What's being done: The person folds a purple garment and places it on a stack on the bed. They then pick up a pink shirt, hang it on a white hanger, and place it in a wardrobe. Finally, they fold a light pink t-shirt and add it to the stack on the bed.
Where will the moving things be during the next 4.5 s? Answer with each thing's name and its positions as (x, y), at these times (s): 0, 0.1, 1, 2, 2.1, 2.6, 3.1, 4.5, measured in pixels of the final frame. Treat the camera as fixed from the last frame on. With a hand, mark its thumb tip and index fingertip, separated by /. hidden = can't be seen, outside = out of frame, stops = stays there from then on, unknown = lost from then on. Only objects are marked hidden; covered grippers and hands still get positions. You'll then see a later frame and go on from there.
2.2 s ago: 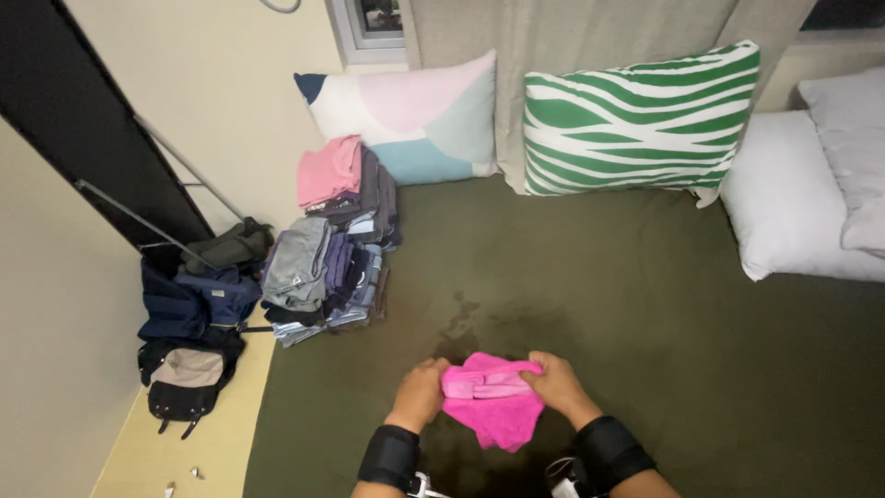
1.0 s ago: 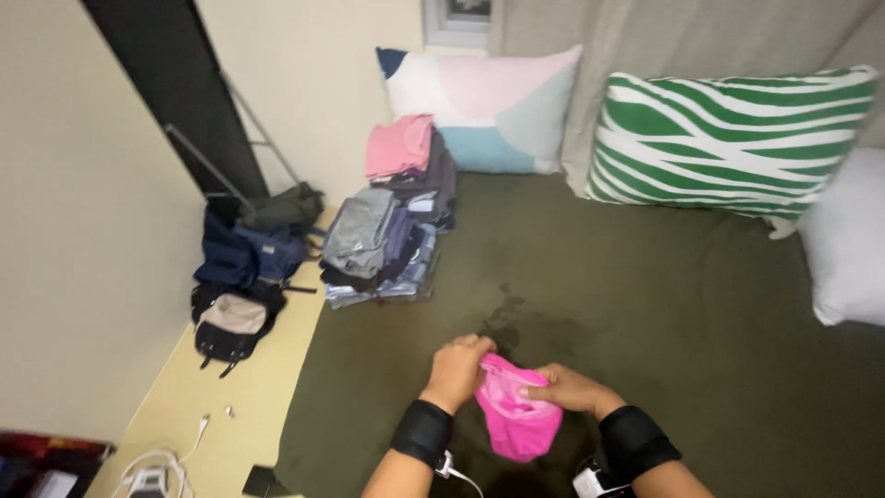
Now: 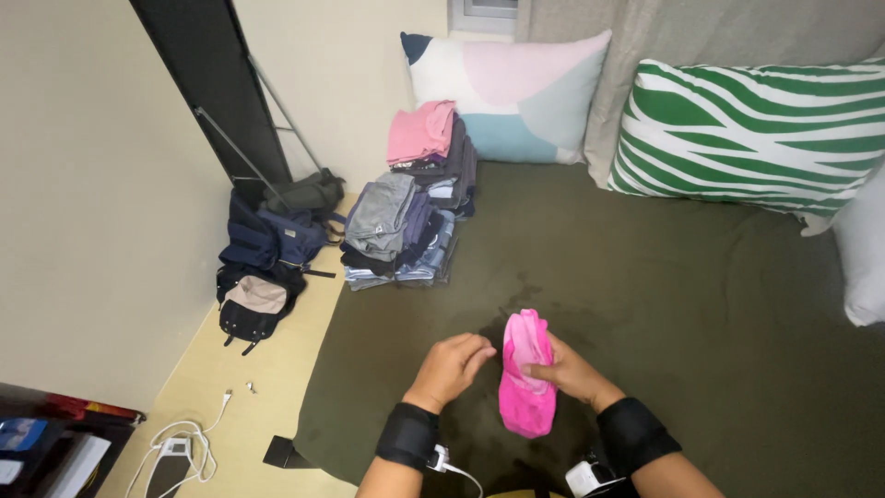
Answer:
bright pink garment: (527, 373) (527, 367) (569, 382) (565, 406) (561, 404) (563, 366) (561, 407) (589, 400)
left hand: (489, 352)/(487, 348) (500, 359)/(498, 352) (544, 352)/(536, 349) (559, 371)/(567, 359) (556, 367)/(562, 354) (488, 310)/(490, 300) (554, 374)/(560, 365) (594, 403)/(611, 375)
right hand: (524, 370)/(517, 331) (527, 364)/(519, 330) (577, 373)/(576, 334) (559, 394)/(552, 356) (564, 390)/(559, 351) (633, 382)/(633, 375) (576, 384)/(573, 363) (619, 383)/(610, 408)

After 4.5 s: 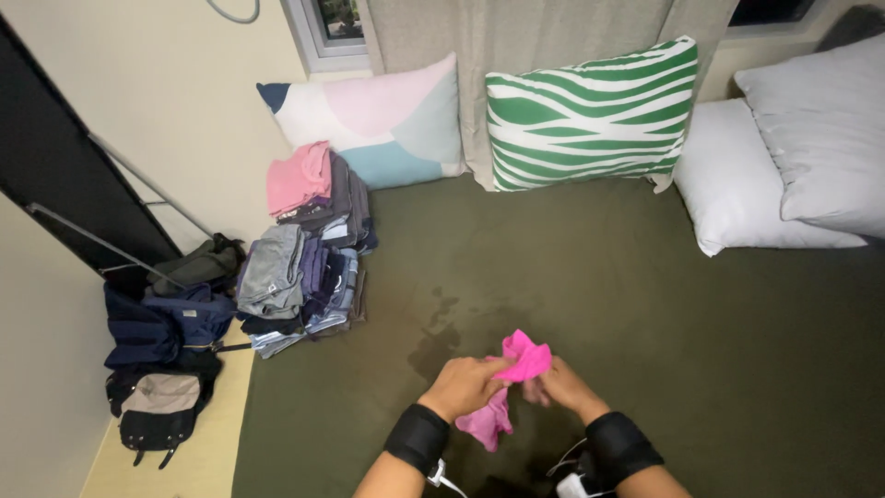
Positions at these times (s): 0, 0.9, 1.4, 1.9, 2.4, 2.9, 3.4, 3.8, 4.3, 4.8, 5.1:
bright pink garment: (506, 383) (501, 389) (498, 362) (486, 376) (470, 376) (477, 382) (494, 362) (506, 349) (513, 354) (508, 332) (511, 352)
left hand: (505, 386)/(512, 354) (482, 381)/(484, 363) (447, 378)/(459, 364) (476, 382)/(460, 362) (454, 363)/(455, 353) (484, 354)/(476, 343) (479, 357)/(484, 348) (499, 373)/(491, 348) (490, 381)/(507, 352) (486, 381)/(497, 356) (500, 389)/(498, 355)
right hand: (530, 358)/(531, 383) (523, 353)/(519, 360) (565, 316)/(572, 325) (572, 317)/(581, 322) (522, 339)/(526, 336) (481, 371)/(474, 369) (509, 318)/(493, 321) (508, 332)/(501, 327) (504, 350)/(499, 336) stops

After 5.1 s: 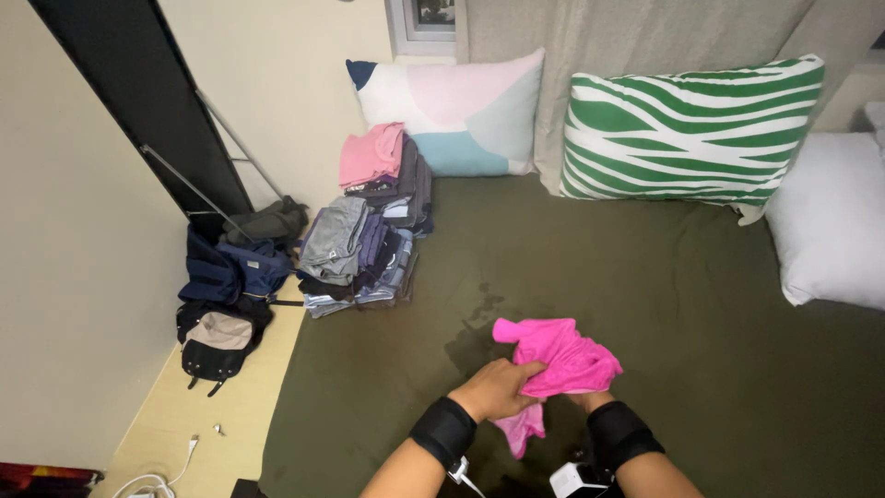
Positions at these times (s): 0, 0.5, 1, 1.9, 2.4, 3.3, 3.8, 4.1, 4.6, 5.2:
bright pink garment: (556, 367) (529, 391) (517, 349) (482, 350) (496, 393) (544, 406) (544, 440) (536, 441) (534, 472) outside
left hand: (540, 401)/(543, 367) (538, 388)/(528, 362) (496, 349)/(480, 329) (535, 344)/(543, 327) (519, 341)/(518, 337) (547, 381)/(538, 365) (540, 390)/(547, 384) (538, 409)/(526, 403) (532, 450)/(536, 436) outside
right hand: (545, 369)/(548, 346) (528, 381)/(517, 375) (569, 334)/(573, 330) (522, 381)/(524, 339) (521, 364)/(519, 358) (568, 379)/(570, 382) (572, 456)/(569, 438) (568, 432)/(549, 414) (574, 480)/(554, 455) outside

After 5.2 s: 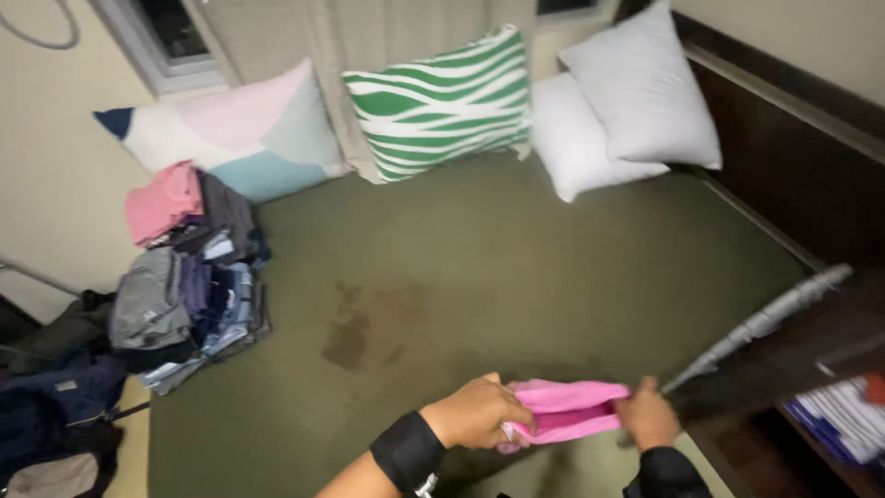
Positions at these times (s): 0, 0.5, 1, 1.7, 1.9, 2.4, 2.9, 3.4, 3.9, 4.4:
bright pink garment: (567, 412) (621, 458) (505, 376) (393, 325) (371, 301) (354, 286) (353, 309) (331, 281) (336, 291) (322, 298)
left hand: (516, 440)/(529, 429) (560, 460)/(557, 445) (432, 399)/(417, 390) (287, 319)/(286, 312) (259, 310)/(269, 300) (259, 310)/(265, 308) (239, 313)/(243, 311) (214, 297)/(215, 288) (220, 264)/(208, 262) (189, 282)/(191, 278)
right hand: (610, 394)/(638, 386) (678, 399)/(698, 397) (576, 310)/(588, 301) (484, 261)/(485, 257) (458, 255)/(456, 245) (419, 240)/(417, 227) (411, 259)/(415, 248) (406, 230)/(402, 225) (421, 243)/(431, 251) (423, 250)/(423, 237)

